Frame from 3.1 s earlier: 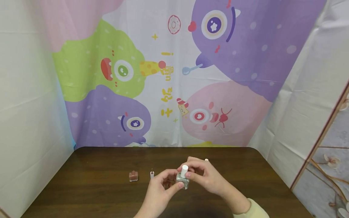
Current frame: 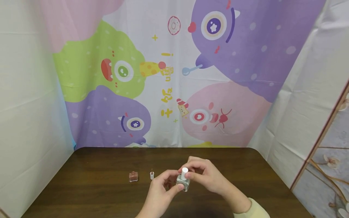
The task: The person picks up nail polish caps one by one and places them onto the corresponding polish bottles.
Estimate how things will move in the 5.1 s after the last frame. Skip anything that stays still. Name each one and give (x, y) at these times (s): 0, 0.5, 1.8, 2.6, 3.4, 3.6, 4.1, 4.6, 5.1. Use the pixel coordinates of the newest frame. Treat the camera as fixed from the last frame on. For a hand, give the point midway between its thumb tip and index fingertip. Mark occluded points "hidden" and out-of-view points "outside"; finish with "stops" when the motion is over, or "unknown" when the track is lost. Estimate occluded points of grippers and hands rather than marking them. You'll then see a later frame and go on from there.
right hand: (180, 170) (180, 169) (180, 171) (181, 166) (180, 171) (180, 171) (180, 170) (182, 168) (184, 163)

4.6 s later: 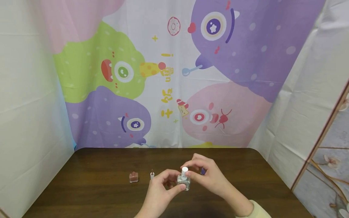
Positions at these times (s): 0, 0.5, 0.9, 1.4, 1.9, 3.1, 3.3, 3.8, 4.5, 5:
clear nail polish bottle: (184, 182) (185, 177) (195, 169) (209, 162) (218, 161) (219, 169) (219, 170) (218, 171) stops
white cap of clear polish: (185, 172) (186, 167) (197, 159) (212, 152) (221, 153) (221, 162) (221, 163) (219, 165) stops
left hand: (182, 177) (181, 172) (168, 164) (148, 161) (139, 162) (135, 170) (135, 172) (135, 174) stops
right hand: (182, 168) (184, 164) (193, 156) (208, 149) (216, 150) (217, 158) (217, 159) (216, 161) (215, 163) (214, 159)

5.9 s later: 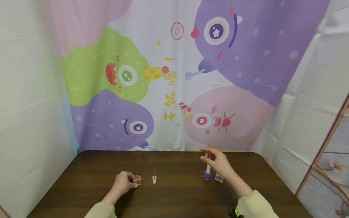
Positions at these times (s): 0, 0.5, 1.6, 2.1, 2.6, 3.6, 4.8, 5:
white cap with pink brush: (154, 179) (154, 179) (154, 179) (154, 179) (154, 179) (156, 179) (173, 162) (177, 160)
right hand: (198, 152) (185, 153) (167, 160) (159, 168) (154, 173) (155, 175) (171, 159) (175, 157)

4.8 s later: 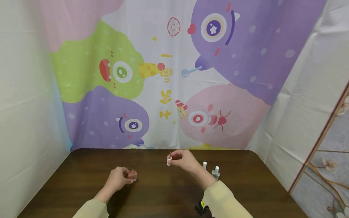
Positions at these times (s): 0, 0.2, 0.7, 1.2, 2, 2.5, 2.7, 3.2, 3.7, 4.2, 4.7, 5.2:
dusty pink nail polish bottle: (132, 175) (132, 173) (133, 165) (137, 159) (152, 161) (162, 165) (167, 169) (174, 173) (174, 176) (173, 179) stops
white cap with pink brush: (169, 161) (173, 159) (184, 152) (191, 150) (200, 149) (199, 152) (198, 155) (196, 160) (195, 165) (196, 166) (195, 166) (193, 169)
left hand: (132, 175) (132, 173) (133, 166) (137, 159) (152, 161) (162, 166) (166, 168) (173, 172) (173, 174) (172, 177) stops
right hand: (167, 158) (170, 156) (180, 150) (187, 148) (195, 146) (194, 150) (193, 152) (193, 157) (190, 161) (190, 163) (189, 165) (187, 166)

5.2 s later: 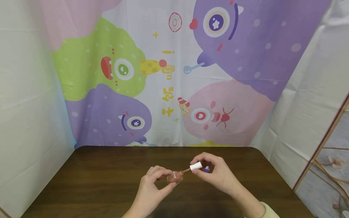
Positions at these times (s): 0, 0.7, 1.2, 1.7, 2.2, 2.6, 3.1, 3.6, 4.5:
dusty pink nail polish bottle: (175, 178) (175, 179) (176, 179) (177, 180) (178, 180) (181, 181) (183, 181) stops
white cap with pink brush: (196, 167) (194, 169) (192, 170) (189, 172) (188, 172) (187, 171) stops
left hand: (173, 176) (174, 176) (175, 177) (176, 177) (178, 177) (180, 178) stops
right hand: (190, 164) (188, 167) (186, 169) (183, 171) (182, 171) (182, 170) (182, 170) (182, 162) (182, 164)

